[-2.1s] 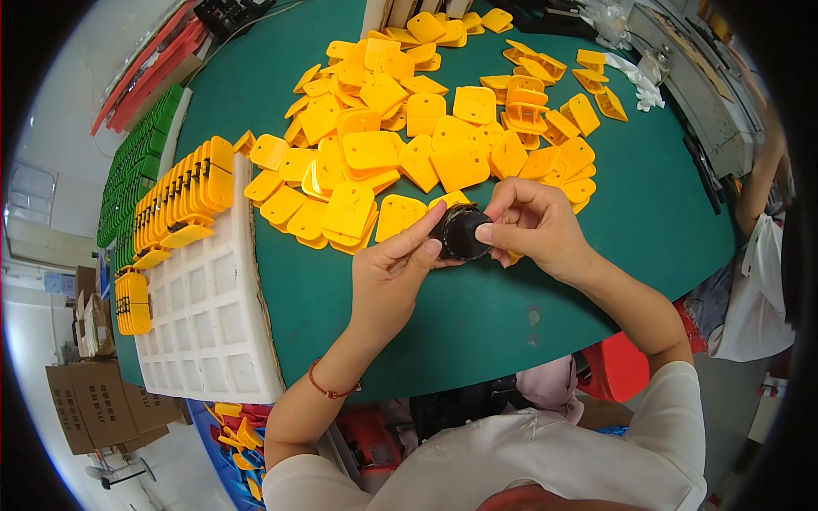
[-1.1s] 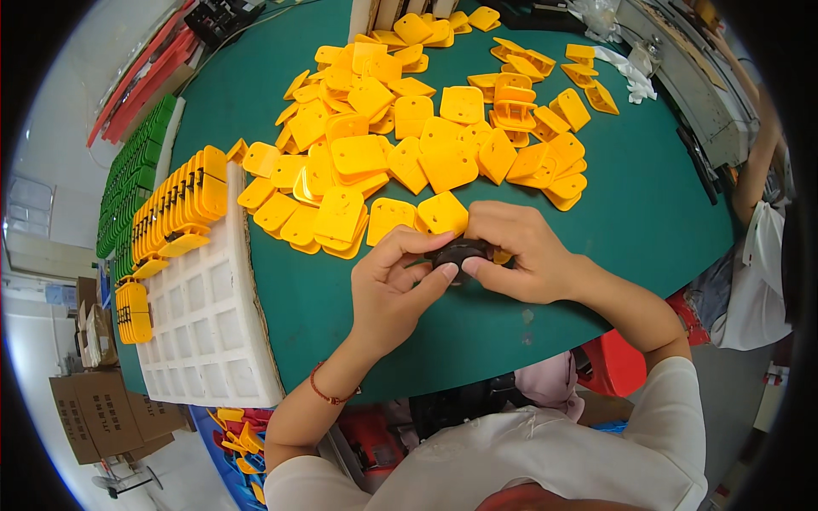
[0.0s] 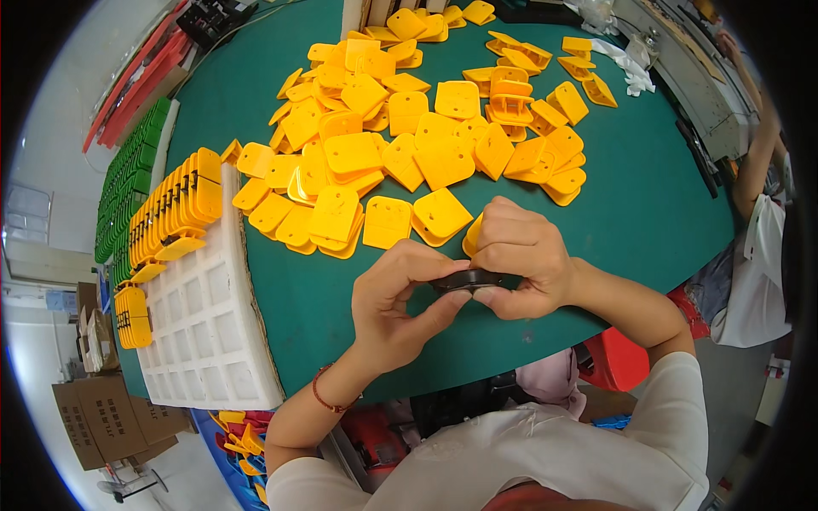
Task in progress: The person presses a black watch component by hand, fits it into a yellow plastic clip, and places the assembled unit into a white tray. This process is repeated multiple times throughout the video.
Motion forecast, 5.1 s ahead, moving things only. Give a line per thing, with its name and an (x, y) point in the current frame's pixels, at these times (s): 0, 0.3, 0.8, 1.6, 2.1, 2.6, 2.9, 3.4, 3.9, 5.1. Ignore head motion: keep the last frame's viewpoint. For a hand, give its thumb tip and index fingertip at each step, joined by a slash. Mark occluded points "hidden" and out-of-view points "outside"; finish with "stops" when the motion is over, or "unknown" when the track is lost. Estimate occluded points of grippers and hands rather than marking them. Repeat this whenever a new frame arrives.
black round watch component: (465, 280) (465, 281) (437, 254) (450, 252) (457, 266) (459, 268) (458, 267) (406, 230) (407, 231) (422, 225)
yellow plastic clip: (441, 216) (441, 216) (441, 216) (441, 216) (441, 216) (441, 216) (441, 216) (441, 216) (441, 216) (470, 199)
left hand: (462, 301)/(461, 266) (458, 299)/(459, 269) (444, 273)/(433, 237) (444, 268)/(432, 253) (448, 277)/(440, 260) (448, 278)/(444, 259) (448, 275)/(441, 257) (396, 237)/(381, 227) (393, 238)/(377, 227) (419, 241)/(393, 219)
right hand: (482, 293)/(499, 274) (481, 295)/(497, 276) (476, 252)/(477, 215) (464, 259)/(473, 242) (470, 266)/(486, 256) (472, 264)/(488, 257) (470, 265)/(488, 256) (464, 260)/(476, 207) (461, 266)/(444, 233) (492, 197)/(504, 173)

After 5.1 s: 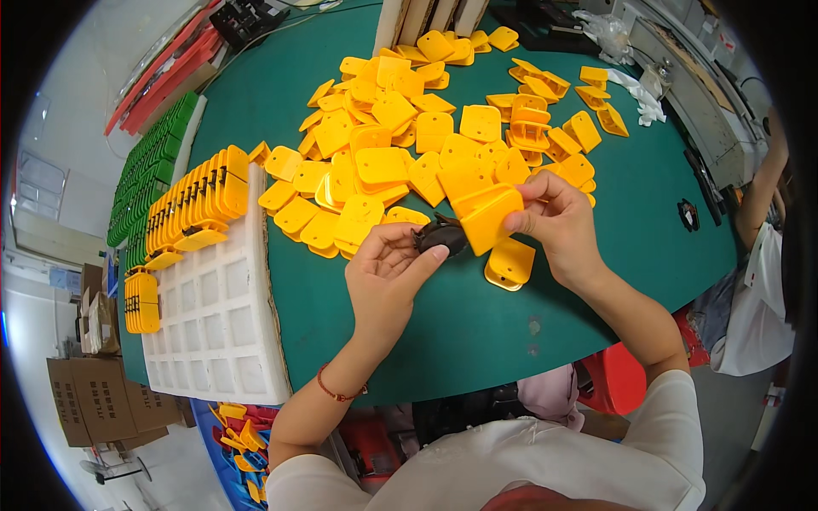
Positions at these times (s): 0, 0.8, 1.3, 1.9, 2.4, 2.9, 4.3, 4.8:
black round watch component: (442, 238) (381, 235) (420, 233) (462, 265) (460, 267) hidden hidden hidden
yellow plastic clip: (489, 216) (389, 269) (415, 266) (445, 290) (446, 289) (183, 276) (136, 320) hidden
yellow plastic clip: (510, 263) (498, 247) (488, 239) (487, 239) (481, 245) (186, 230) (133, 294) hidden
left hand: (438, 252)/(415, 230) (359, 230)/(381, 205) (409, 245)/(413, 213) (462, 284)/(452, 247) (465, 281)/(455, 245) (189, 260)/(174, 243) (126, 311)/(132, 310) (473, 275)/(468, 157)
right hand: (508, 216)/(521, 194) (485, 271)/(493, 224) (488, 266)/(490, 225) (509, 206)/(517, 248) (497, 224)/(512, 254) (514, 198)/(496, 225) (484, 223)/(480, 230) (472, 222)/(466, 224)

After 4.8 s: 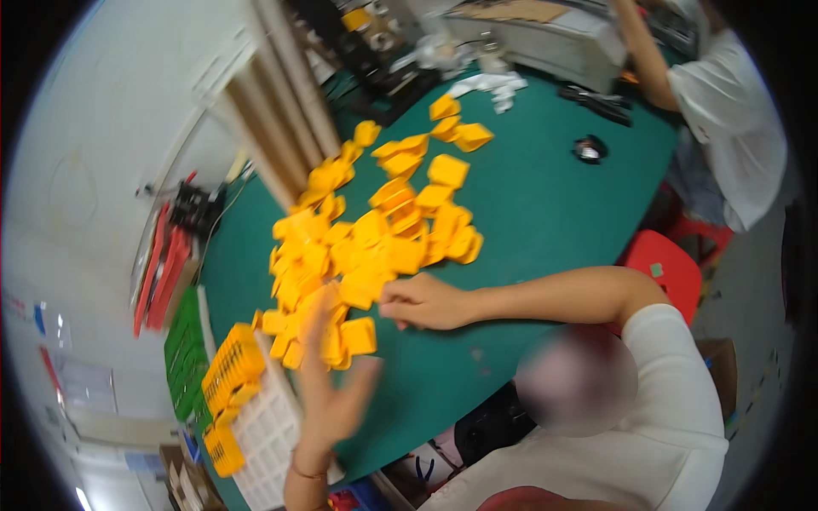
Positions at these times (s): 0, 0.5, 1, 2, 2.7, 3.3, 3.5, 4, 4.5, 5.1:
black round watch component: (589, 149) (589, 153) (470, 229) (380, 343) (378, 330) (382, 333) (382, 334) (383, 335) (385, 335) (399, 340)
left hand: (366, 358)/(321, 300) (587, 174)/(559, 125) (474, 251)/(450, 190) (410, 348)/(372, 321) (370, 342)/(374, 317) (377, 344)/(378, 320) (376, 345)/(378, 321) (378, 345)/(380, 321) (381, 345)/(380, 321) (402, 354)/(394, 334)
right hand: (388, 311)/(392, 312) (376, 271)/(375, 294) (391, 264)/(380, 280) (399, 338)/(393, 329) (396, 320)/(401, 311) (397, 321)/(404, 312) (397, 321)/(404, 313) (396, 324)/(404, 316) (398, 325)/(407, 316) (412, 347)/(418, 328)

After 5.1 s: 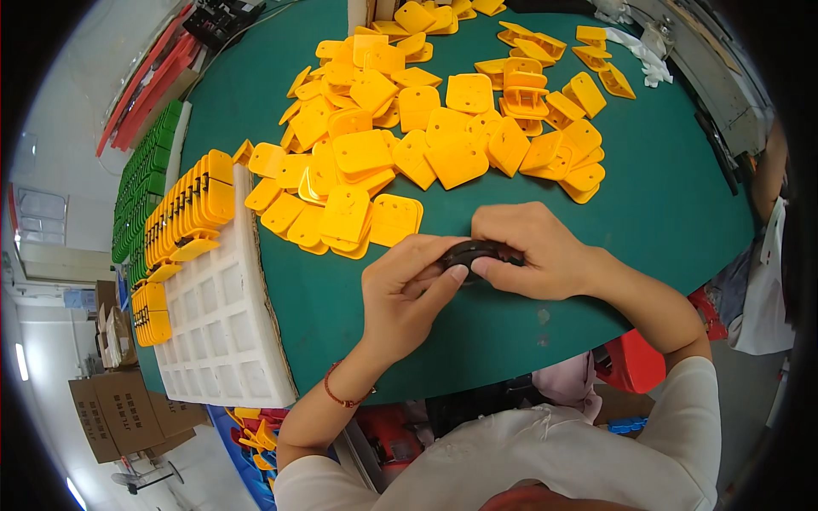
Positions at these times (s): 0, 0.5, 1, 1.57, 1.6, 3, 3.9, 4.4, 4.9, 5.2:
black round watch component: (479, 254) (483, 278) (485, 283) (442, 252) (445, 254) (469, 271) (470, 270) (469, 271) (469, 269) (460, 265)
left hand: (457, 271)/(461, 239) (461, 293)/(474, 263) (460, 296)/(474, 268) (443, 264)/(430, 223) (441, 265)/(429, 229) (458, 282)/(455, 261) (458, 277)/(456, 260) (458, 277)/(457, 260) (457, 274)/(454, 255) (453, 272)/(447, 251)
right hand: (481, 268)/(498, 247) (489, 292)/(508, 279) (490, 292)/(505, 271) (484, 259)/(485, 198) (485, 261)/(485, 201) (484, 267)/(499, 268) (478, 264)/(494, 267) (480, 264)/(494, 268) (476, 267)/(490, 265) (481, 255)/(493, 255)

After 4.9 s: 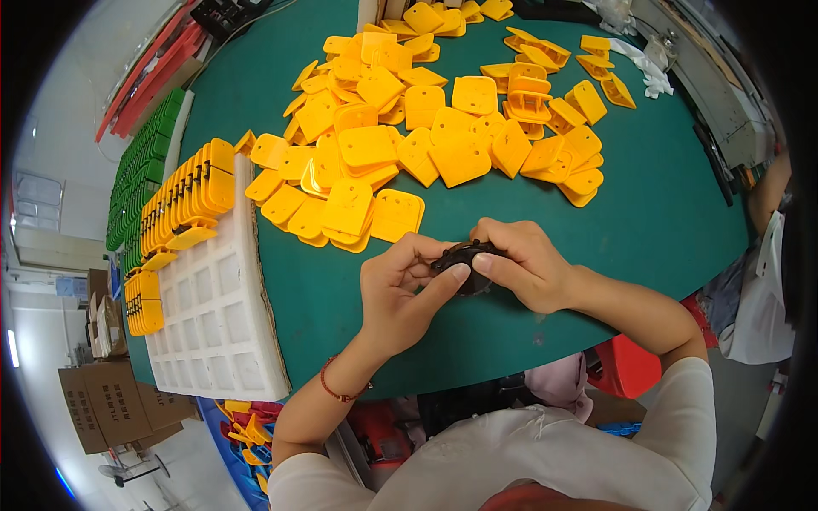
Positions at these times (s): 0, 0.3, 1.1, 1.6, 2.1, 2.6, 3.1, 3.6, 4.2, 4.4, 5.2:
black round watch component: (468, 266) (459, 261) (456, 268) (414, 222) (421, 218) (383, 243) (445, 242) (449, 243) (453, 245) (454, 246) hidden
yellow plastic clip: (510, 148) (510, 148) (511, 147) (489, 159) (464, 206) (388, 279) (427, 272) (434, 272) (442, 271) (444, 270) (168, 284)
yellow plastic clip: (461, 161) (461, 161) (461, 161) (461, 161) (461, 161) (455, 207) (477, 188) (489, 177) (471, 216) (472, 217) (150, 245)
left hand: (456, 270)/(453, 252) (452, 268)/(447, 248) (447, 273)/(437, 249) (413, 240)/(388, 218) (422, 238)/(402, 220) (358, 237)/(381, 204) (450, 266)/(432, 222) unknown
right hand: (475, 263)/(489, 263) (481, 252)/(491, 253) (523, 177)/(497, 142) (506, 174)/(513, 137) (487, 217)/(494, 187) (481, 232)/(468, 197) (505, 162)/(479, 183) (521, 146)/(492, 166) (488, 191)/(489, 193) (488, 194)/(489, 195) (495, 196)/(465, 178)

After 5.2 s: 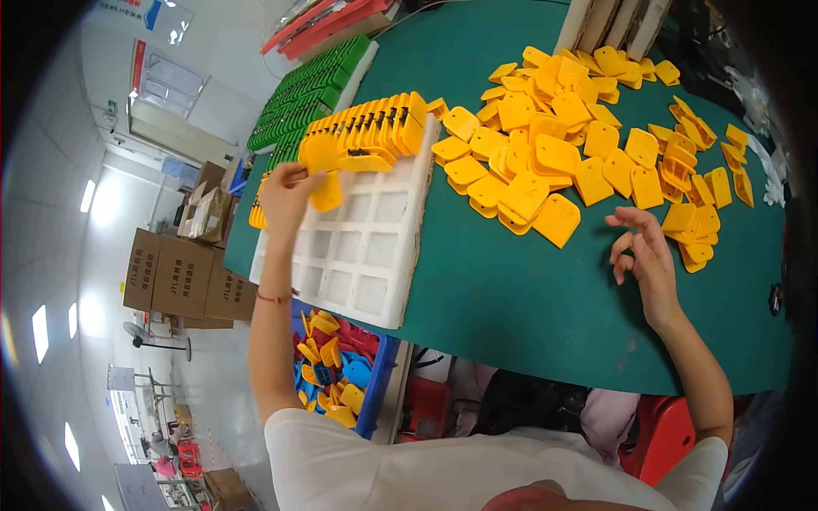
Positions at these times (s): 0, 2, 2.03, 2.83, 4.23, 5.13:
black round watch component: (776, 299) (770, 286) (771, 285) (604, 250) (602, 249) (604, 240)
left hand: (323, 179)/(307, 171) (760, 305)/(779, 256) (762, 306)/(781, 253) (590, 269)/(593, 221) (592, 279)/(593, 222) (576, 223)/(596, 217)
right hand: (638, 234)/(620, 212) (613, 200)/(583, 189) (611, 203)/(582, 191) (615, 250)/(615, 229) (621, 256)/(619, 245) (626, 243)/(623, 237)

